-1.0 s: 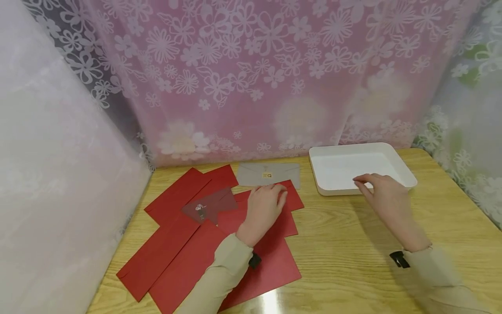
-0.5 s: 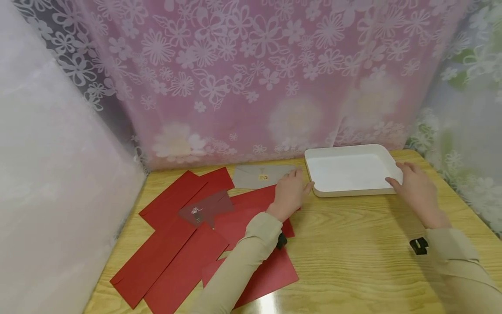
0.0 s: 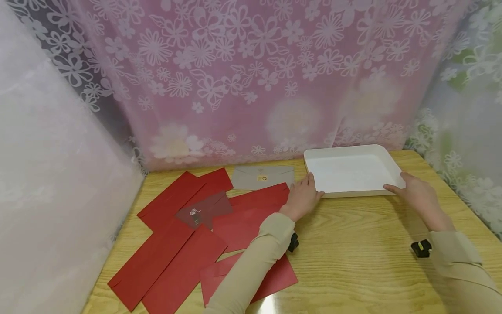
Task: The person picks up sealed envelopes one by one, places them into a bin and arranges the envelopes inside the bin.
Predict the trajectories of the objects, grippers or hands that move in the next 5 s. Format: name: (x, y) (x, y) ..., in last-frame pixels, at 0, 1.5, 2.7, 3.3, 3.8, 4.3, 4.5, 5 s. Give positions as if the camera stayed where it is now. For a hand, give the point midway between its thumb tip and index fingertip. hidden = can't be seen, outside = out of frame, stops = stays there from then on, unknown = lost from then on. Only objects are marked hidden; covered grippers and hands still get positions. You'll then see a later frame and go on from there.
white plastic tray: (354, 171) (352, 182) (349, 190) (348, 195) (348, 200) (348, 203) stops
left hand: (323, 181) (318, 193) (313, 204) (310, 211) (308, 216) (308, 220) stops
right hand: (397, 179) (394, 191) (393, 201) (392, 206) (392, 211) (390, 214) (389, 218) (387, 222)

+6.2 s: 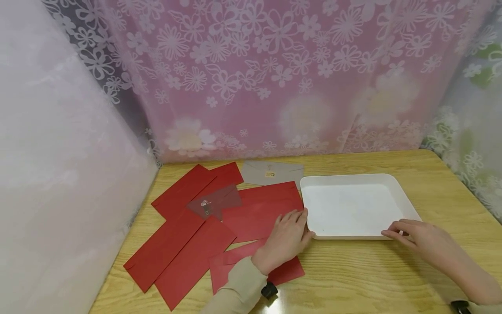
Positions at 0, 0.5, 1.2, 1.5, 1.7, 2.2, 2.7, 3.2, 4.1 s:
red envelope: (165, 248) (165, 248) (165, 248) (165, 248) (165, 248) (165, 248) (167, 246) (168, 235) (233, 209)
left hand: (314, 221) (283, 209) (203, 210) (178, 218) (168, 225) (166, 242) (165, 243) (157, 222) (229, 193)
right hand: (390, 235) (394, 234) (393, 232) (400, 232) stops

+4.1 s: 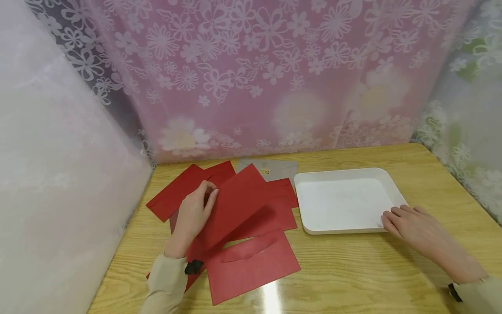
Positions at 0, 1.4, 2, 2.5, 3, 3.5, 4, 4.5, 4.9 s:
red envelope: (227, 208) (347, 175) (344, 207) (346, 210) (343, 214) stops
left hand: (224, 192) (331, 164) (337, 189) (332, 194) (317, 181) (283, 185) (251, 199) (245, 227) (245, 247)

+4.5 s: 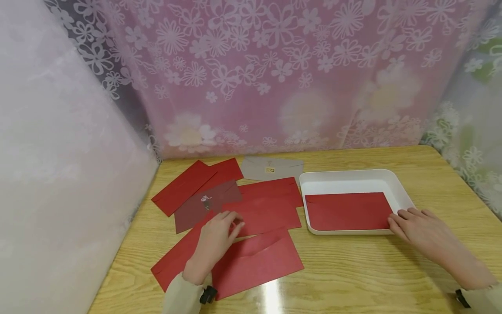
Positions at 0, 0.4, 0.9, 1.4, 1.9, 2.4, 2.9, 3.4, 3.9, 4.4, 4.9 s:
red envelope with curved flap: (256, 263) (256, 263) (256, 265) (257, 264) (260, 247) (268, 228) (295, 212) (335, 187) (355, 189) (352, 209) (352, 211)
left hand: (249, 225) (249, 244) (249, 252) (250, 252) (253, 232) (260, 216) (289, 195) (319, 170) (346, 173) (347, 189) (340, 195)

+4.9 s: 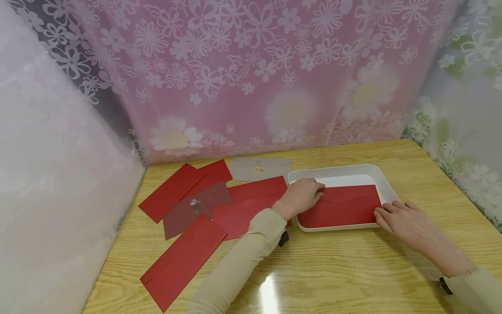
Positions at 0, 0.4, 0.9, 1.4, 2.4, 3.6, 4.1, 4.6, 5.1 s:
red envelope: (183, 261) (183, 261) (183, 261) (183, 261) (183, 261) (184, 260) (187, 256) (193, 250) (202, 237)
left hand: (328, 192) (319, 183) (295, 183) (257, 191) (198, 218) (188, 250) (190, 244) (194, 232) (209, 220)

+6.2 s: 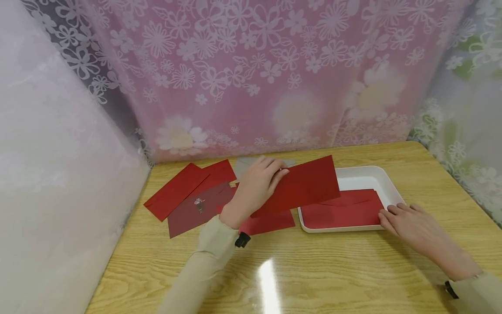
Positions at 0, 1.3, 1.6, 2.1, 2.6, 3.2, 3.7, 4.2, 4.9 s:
red envelope: (290, 187) (340, 198) (344, 208) stops
left hand: (293, 173) (346, 181) (340, 189) (329, 183) (297, 181) (261, 197) (251, 208) (252, 214) (254, 197)

